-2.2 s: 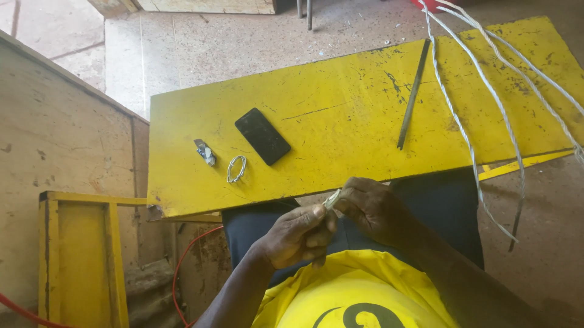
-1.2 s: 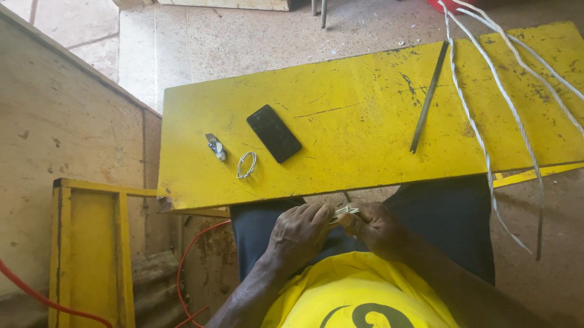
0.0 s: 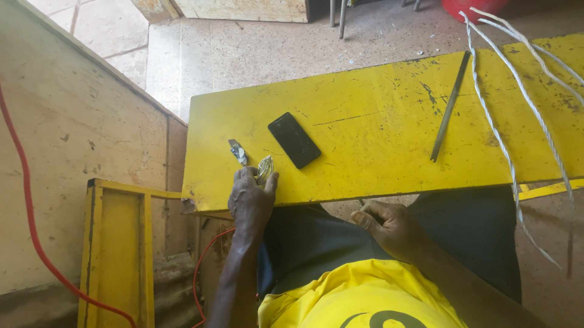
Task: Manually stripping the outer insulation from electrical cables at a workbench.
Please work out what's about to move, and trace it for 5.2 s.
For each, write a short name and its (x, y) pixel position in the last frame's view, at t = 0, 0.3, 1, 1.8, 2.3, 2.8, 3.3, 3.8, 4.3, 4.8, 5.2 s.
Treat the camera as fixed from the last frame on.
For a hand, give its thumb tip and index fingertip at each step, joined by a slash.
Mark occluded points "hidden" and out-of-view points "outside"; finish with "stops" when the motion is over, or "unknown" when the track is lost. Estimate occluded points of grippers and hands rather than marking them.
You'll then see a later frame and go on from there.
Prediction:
tight narrow wire coil: (263, 170) (310, 183) (336, 197) (350, 202) (355, 197) (334, 185) (341, 195) (335, 207) (336, 199) (246, 168) (209, 139)
open oval wire coil: (267, 168) (314, 180) (391, 193) (403, 184) (383, 189) (354, 195) (354, 195) (348, 209) (338, 201) (248, 170) (214, 141)
left hand: (275, 174)/(257, 172) (317, 197)/(312, 194) (346, 199)/(346, 211) (360, 209)/(360, 213) (367, 197)/(365, 206) (348, 186)/(343, 200) (361, 195)/(362, 191) (351, 211)/(360, 200) (350, 199)/(357, 208) (262, 162)/(248, 167) (224, 132)/(217, 149)
right hand: (356, 210)/(361, 229) (346, 191)/(344, 188) (396, 167)/(378, 182) (411, 166)/(396, 192) (401, 174)/(380, 171) (349, 210)/(355, 197) (353, 205)/(354, 208) (344, 218)/(357, 221) (354, 218)/(354, 214) (349, 211)/(352, 213) (350, 211)/(352, 214)

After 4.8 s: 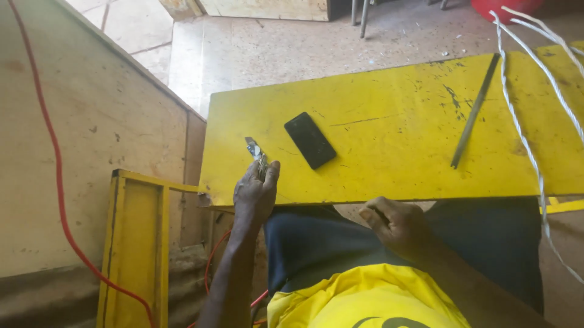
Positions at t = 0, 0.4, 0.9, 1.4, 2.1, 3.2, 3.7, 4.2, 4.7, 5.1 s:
tight narrow wire coil: (262, 165) (228, 134) (224, 151) stops
open oval wire coil: (264, 167) (231, 137) (241, 146) stops
long twisted silver cable: (527, 150) (527, 150) (527, 150) (534, 148) (432, 160) (342, 203) (403, 225) (391, 209) (385, 214) (386, 212)
left hand: (278, 159)/(264, 164) (242, 129)/(234, 144) (211, 159)/(212, 151) (247, 168)/(248, 160) (307, 131)/(320, 128) (262, 221)/(268, 257) (400, 232)/(388, 237) (386, 216)/(395, 230) (383, 219)/(392, 235) (379, 219)/(391, 238)
right hand: (362, 213)/(366, 214) (364, 212)/(366, 216) (378, 206)/(381, 209) (516, 142)/(533, 138) (477, 210)/(482, 202) (462, 210)/(461, 203) (417, 223)/(421, 202) (453, 197)/(449, 180) (454, 200)/(448, 197) (457, 195)/(440, 196)

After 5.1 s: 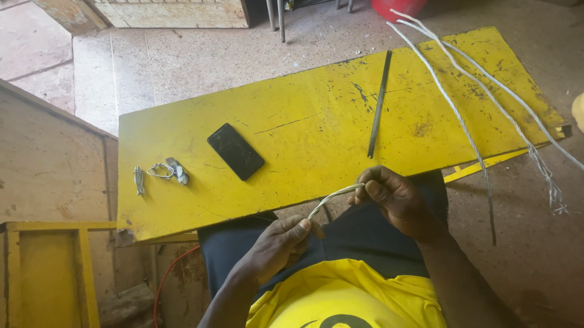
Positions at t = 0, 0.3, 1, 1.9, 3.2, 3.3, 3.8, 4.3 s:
thin single wire strand: hidden hidden hidden hidden (334, 188) (333, 189) (332, 198) (331, 203)
left hand: (306, 223)/(321, 239) (305, 222)/(319, 240) (305, 219)/(317, 237) (304, 214)/(318, 230) (308, 211)/(308, 213) (307, 213)/(308, 219) (299, 213)/(309, 223) (317, 234)/(320, 215)
right hand: (369, 187)/(358, 190) (356, 187)/(354, 180) (351, 189)/(351, 180) (351, 182)/(344, 180) (347, 187)/(349, 193) (348, 185)/(351, 191) (354, 192)/(361, 207) (357, 172)/(360, 191)

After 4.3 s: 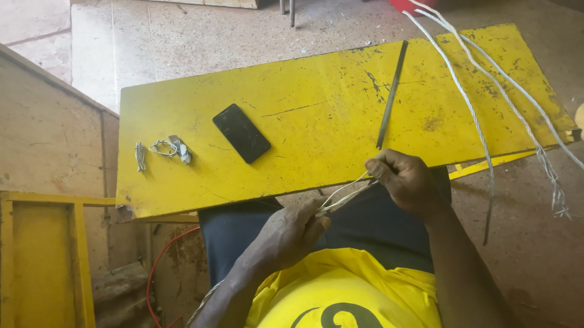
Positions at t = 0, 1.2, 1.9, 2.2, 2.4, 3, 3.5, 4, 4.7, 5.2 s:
long twisted silver cable: (325, 210) (320, 212) (314, 193) (306, 193) (306, 196) (327, 214) (312, 201) (326, 202) (298, 214) (327, 196)
thin single wire strand: (342, 190) (357, 183) (367, 185) (351, 173) (356, 176) (352, 184) (333, 176) (350, 173) (303, 172) (326, 191)
left hand: (326, 220)/(329, 202) (318, 215)/(313, 225) (301, 199)/(308, 197) (296, 200)/(305, 197) (296, 199)/(309, 203) (321, 215)/(324, 221) (303, 200)/(305, 207) (319, 202)/(317, 208) (295, 191)/(295, 194) (290, 203)/(292, 201)
right hand: (371, 161)/(371, 179) (417, 144)/(412, 156) (447, 146)/(436, 164) (393, 165)/(385, 159) (403, 158)/(408, 141) (383, 155)/(380, 130) (352, 189)/(356, 187) (405, 141)/(387, 134) (394, 159)/(379, 156) (435, 141)/(425, 133)

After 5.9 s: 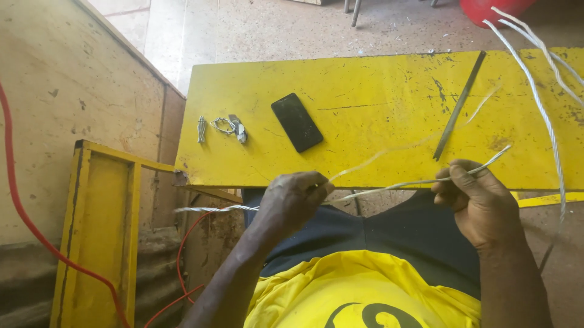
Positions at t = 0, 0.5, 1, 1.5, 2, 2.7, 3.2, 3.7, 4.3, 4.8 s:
long twisted silver cable: (351, 196) (368, 196) (379, 178) (372, 217) (377, 211) (392, 231) (390, 175) (397, 183) stops
thin single wire strand: (356, 167) (358, 154) (345, 142) (376, 179) (368, 173) (337, 163) (321, 155) (326, 171) (371, 189) (377, 197)
left hand: (331, 186)/(329, 191) (328, 174)/(324, 169) (324, 164)/(319, 164) (346, 190)/(340, 200) (334, 188)/(327, 197) (330, 172)/(330, 169) (316, 162)/(315, 157) (313, 173)/(314, 161) (364, 191)/(364, 176) (327, 197)/(344, 187)
right hand: (456, 169)/(449, 166) (470, 172)/(464, 157) (492, 190)/(485, 174) (508, 162)/(481, 181) (490, 182)/(469, 180) (499, 172)/(474, 165) (522, 158)/(507, 151) (513, 165)/(538, 156) (402, 201)/(403, 194) (416, 217)/(407, 196)

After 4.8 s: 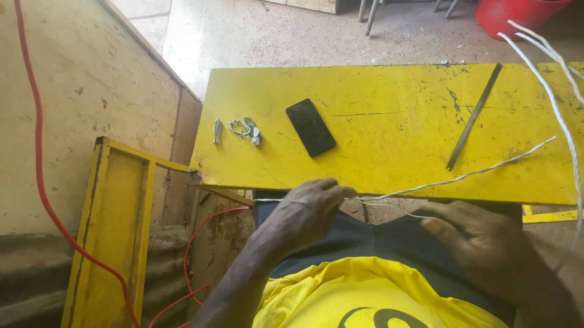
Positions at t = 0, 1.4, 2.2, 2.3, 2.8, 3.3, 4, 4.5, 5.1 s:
thin single wire strand: (388, 205) (373, 196) (365, 204) (365, 201) (365, 193) (361, 194) (375, 206) (356, 186) (347, 196)
left hand: (338, 202)/(355, 193) (327, 180)/(369, 171) (337, 169)/(359, 177) (339, 169)/(362, 174) (348, 180)/(364, 174) (323, 175)/(347, 168) (358, 208)/(359, 225) (334, 170)/(348, 185) (327, 177)/(355, 176)
right hand: (427, 226)/(418, 205) (387, 214)/(374, 206) (377, 217)/(358, 201) (379, 217)/(360, 204) (389, 203)/(368, 205) (381, 199)/(370, 197) (394, 209)/(390, 205) (376, 211)/(368, 198) (363, 217)/(353, 205)

